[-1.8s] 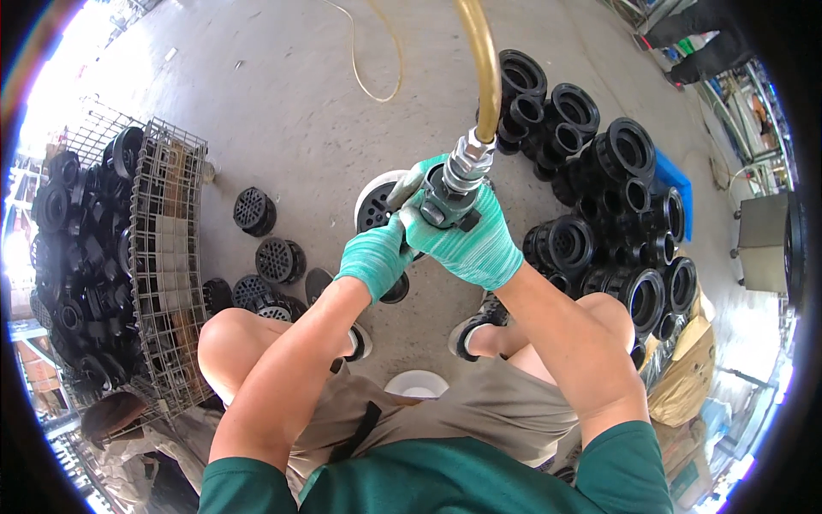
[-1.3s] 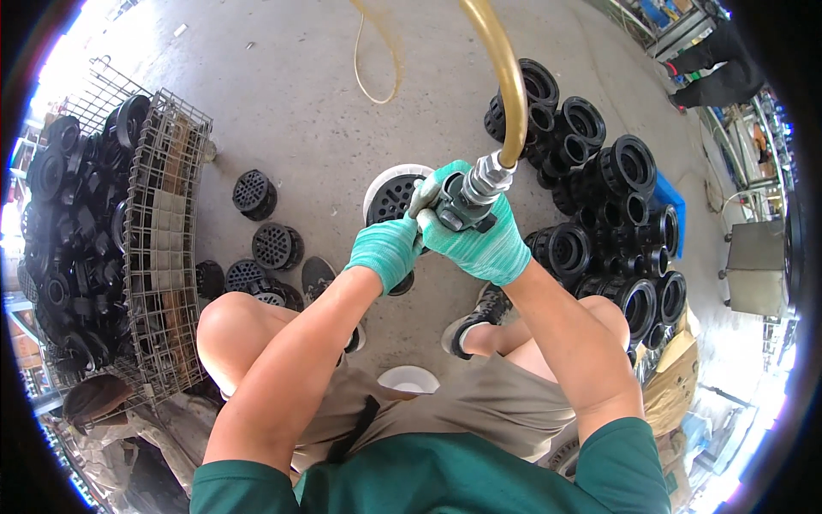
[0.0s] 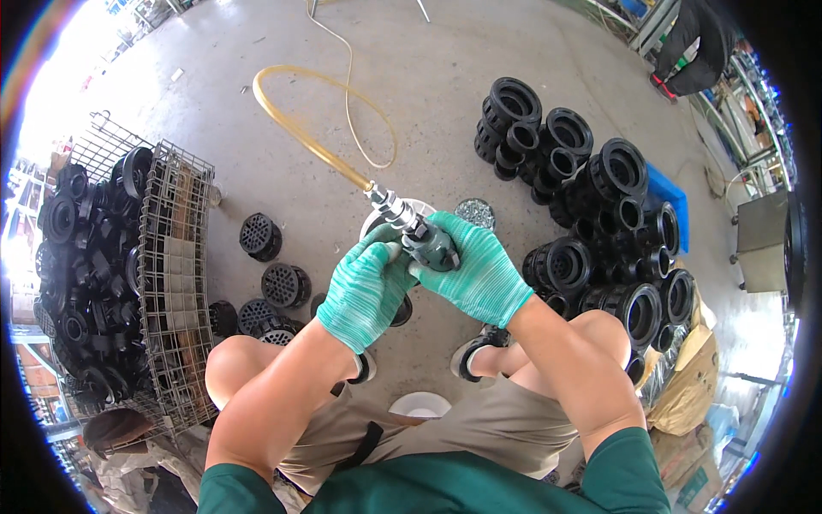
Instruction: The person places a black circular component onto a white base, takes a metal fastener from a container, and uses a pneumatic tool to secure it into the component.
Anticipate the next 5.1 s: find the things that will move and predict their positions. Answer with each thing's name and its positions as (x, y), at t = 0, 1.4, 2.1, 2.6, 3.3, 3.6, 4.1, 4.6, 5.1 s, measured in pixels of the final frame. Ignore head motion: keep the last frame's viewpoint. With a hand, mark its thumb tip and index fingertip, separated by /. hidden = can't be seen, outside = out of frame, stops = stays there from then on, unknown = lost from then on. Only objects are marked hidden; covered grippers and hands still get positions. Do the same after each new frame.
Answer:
pneumatic screwdriver: (429, 244) (453, 235) (453, 237) (447, 241) (518, 173) (515, 173) (460, 179) (443, 193) (418, 204)
black pump housing with perforated cover: (396, 257) (396, 257) (396, 257) (396, 257) (396, 257) (396, 257) (396, 257) (396, 257) (373, 262)
metal bolt with washer: hidden hidden hidden (401, 251) (375, 255) (376, 256) (370, 246) (377, 255) (380, 256)
left hand: (396, 248)/(415, 226) (404, 251)/(401, 212) (404, 256)/(404, 235) (399, 262)/(397, 252) (372, 255)/(378, 252) (372, 259)/(379, 257) (364, 252)/(365, 238) (371, 258)/(372, 248) (379, 259)/(374, 241)
right hand: (423, 270)/(418, 227) (420, 243)/(419, 217) (418, 244)/(420, 233) (416, 251)/(420, 238) (526, 133)/(526, 129) (520, 133)/(511, 132) (441, 159)/(454, 150) (417, 184)/(428, 169) (378, 212)/(382, 190)

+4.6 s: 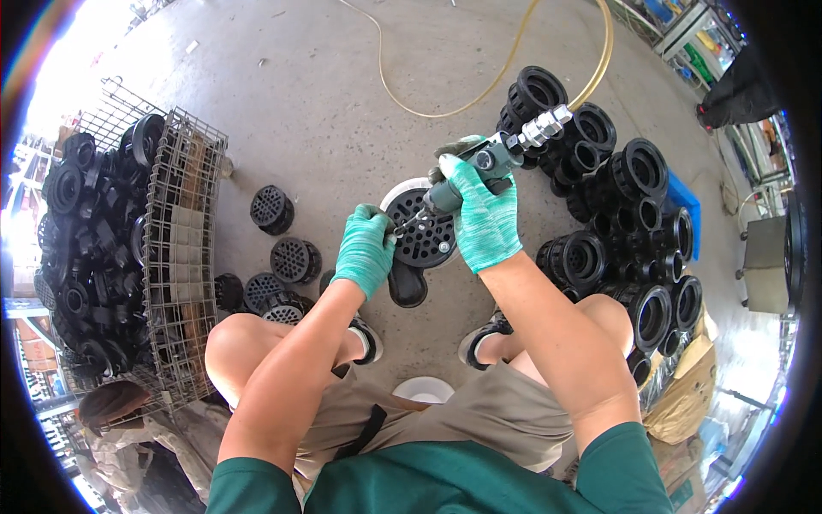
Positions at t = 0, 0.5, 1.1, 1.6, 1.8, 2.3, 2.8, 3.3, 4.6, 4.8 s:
pneumatic screwdriver: (473, 172) (450, 181) (405, 204) (404, 203) (399, 204) (429, 151) (458, 137) (458, 141) (482, 211) (483, 209)
black pump housing with perforated cover: (420, 234) (403, 237) (385, 259) (380, 260) (377, 261) (393, 240) stops
left hand: (387, 236)/(390, 226) (396, 237)/(392, 219) (417, 247)/(406, 218) (416, 248)/(405, 218) (414, 247)/(403, 217) (411, 247)/(403, 222) stops
right hand: (447, 161)/(459, 147) (407, 186)/(413, 164) (370, 224)/(368, 205) (369, 224)/(368, 205) (367, 226)/(365, 207) (386, 171)/(381, 151) (424, 144)/(421, 133) (425, 155)/(427, 139) (444, 225)/(446, 198) (448, 224)/(451, 201)

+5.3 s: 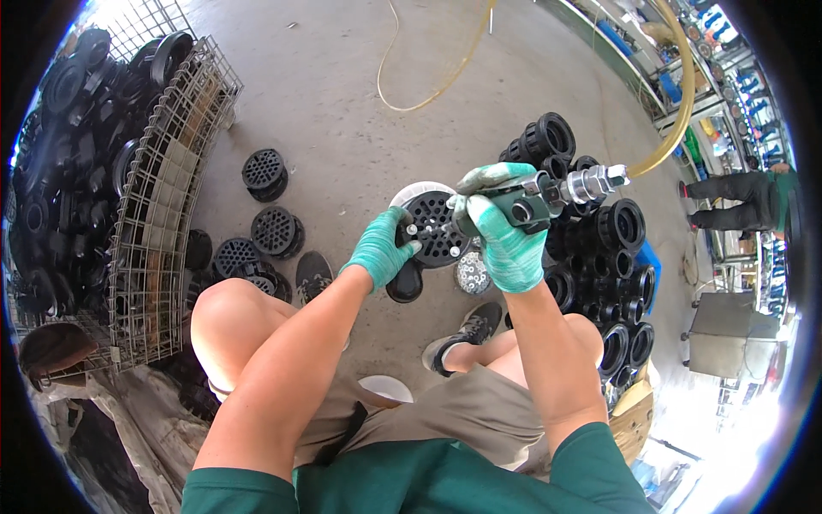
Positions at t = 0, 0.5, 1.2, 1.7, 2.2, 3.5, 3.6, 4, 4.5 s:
pneumatic screwdriver: (511, 209) (468, 186) (454, 194) (455, 186) (456, 189) (508, 161) (509, 159) (504, 162) (525, 219)
right hand: (472, 203)/(489, 176) (429, 192)/(437, 172) (419, 199)/(425, 178) (416, 195)/(420, 176) (416, 196)/(421, 178) (474, 154)/(479, 145) (474, 155)/(479, 145) (471, 161)/(477, 150) (486, 217)/(496, 197)

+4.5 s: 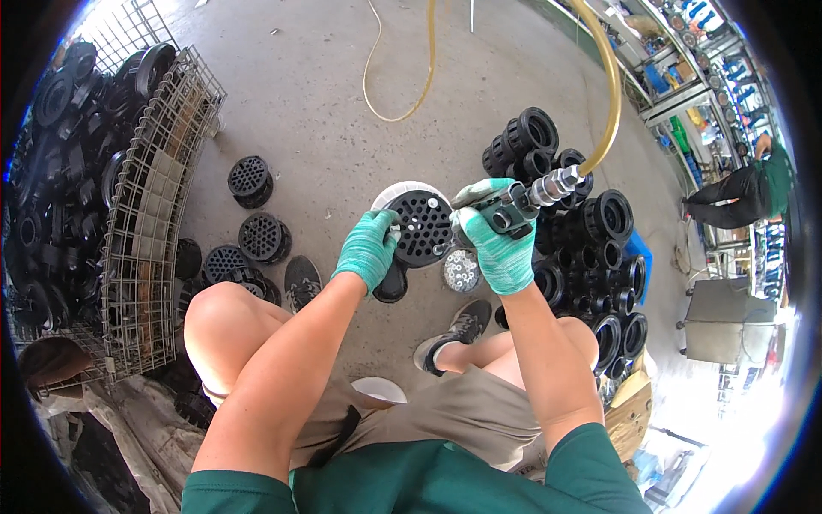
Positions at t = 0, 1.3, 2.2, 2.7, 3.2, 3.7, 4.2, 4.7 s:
pneumatic screwdriver: (503, 213) (443, 187) (531, 171) (467, 240) (450, 255) (435, 269) stops
black pump housing with perforated cover: (415, 231) (410, 236) (415, 232) (406, 233) (405, 235) (421, 232) (437, 241) (458, 214)
left hand: (393, 233)/(396, 218) (397, 243)/(393, 212) (391, 230)/(393, 218) (386, 234)/(389, 223) (381, 242)/(382, 226) (425, 260)/(425, 195) (444, 250)/(418, 173) (450, 232)/(442, 136)
right hand: (465, 213)/(473, 193) (408, 190)/(417, 171) (499, 166)/(507, 148) (456, 240)/(457, 238) (403, 280)/(414, 272) (432, 280)/(438, 270) (462, 269)/(457, 248) (438, 270)/(450, 220)

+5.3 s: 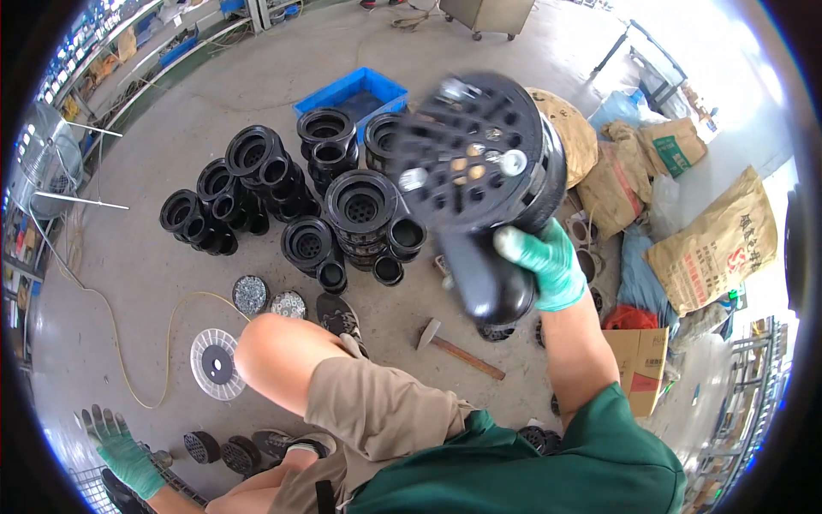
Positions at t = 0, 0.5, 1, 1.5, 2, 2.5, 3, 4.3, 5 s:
black pump housing with perforated cover: (478, 173) (450, 225) (473, 255) (462, 248) (456, 231) hidden hidden hidden hidden
black perforated strainer cover: hidden hidden hidden hidden hidden hidden hidden outside (131, 465)
left hand: (85, 435)/(84, 409) (118, 453)/(119, 441) (123, 436)/(124, 429) (204, 422)/(202, 415) (324, 412)/(321, 405) outside/(287, 510) outside outside (145, 500)/(122, 476)
right hand: (500, 238)/(469, 189) (444, 227)/(445, 222) (471, 261)/(479, 257) (463, 262)/(470, 254) (439, 260)/(442, 249) (450, 258)/(457, 239) (380, 294)/(379, 266) (335, 234)/(337, 195) (115, 448)/(101, 408)

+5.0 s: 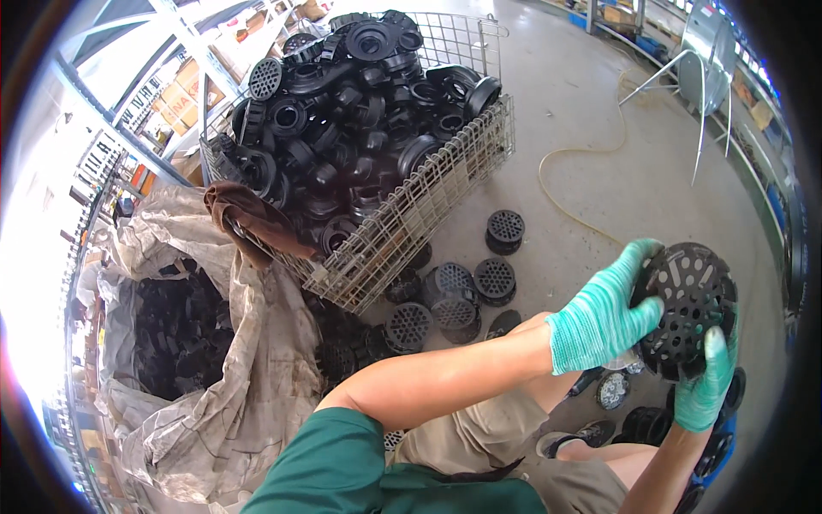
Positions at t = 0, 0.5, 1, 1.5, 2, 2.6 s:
black perforated strainer cover: (683, 311) (676, 342) (657, 350) (660, 364) stops
black plastic pump housing: hidden hidden (319, 142) (326, 141) (305, 161) (301, 170)
left hand: (658, 307)/(653, 245) (357, 154)/(346, 142) (331, 150)/(316, 134) (337, 151)/(323, 133) (331, 190)/(323, 173) (321, 207)/(320, 194)
right hand: (719, 337)/(716, 286) (694, 349)/(702, 318) (672, 356)/(677, 328) (672, 372)/(682, 342) stops

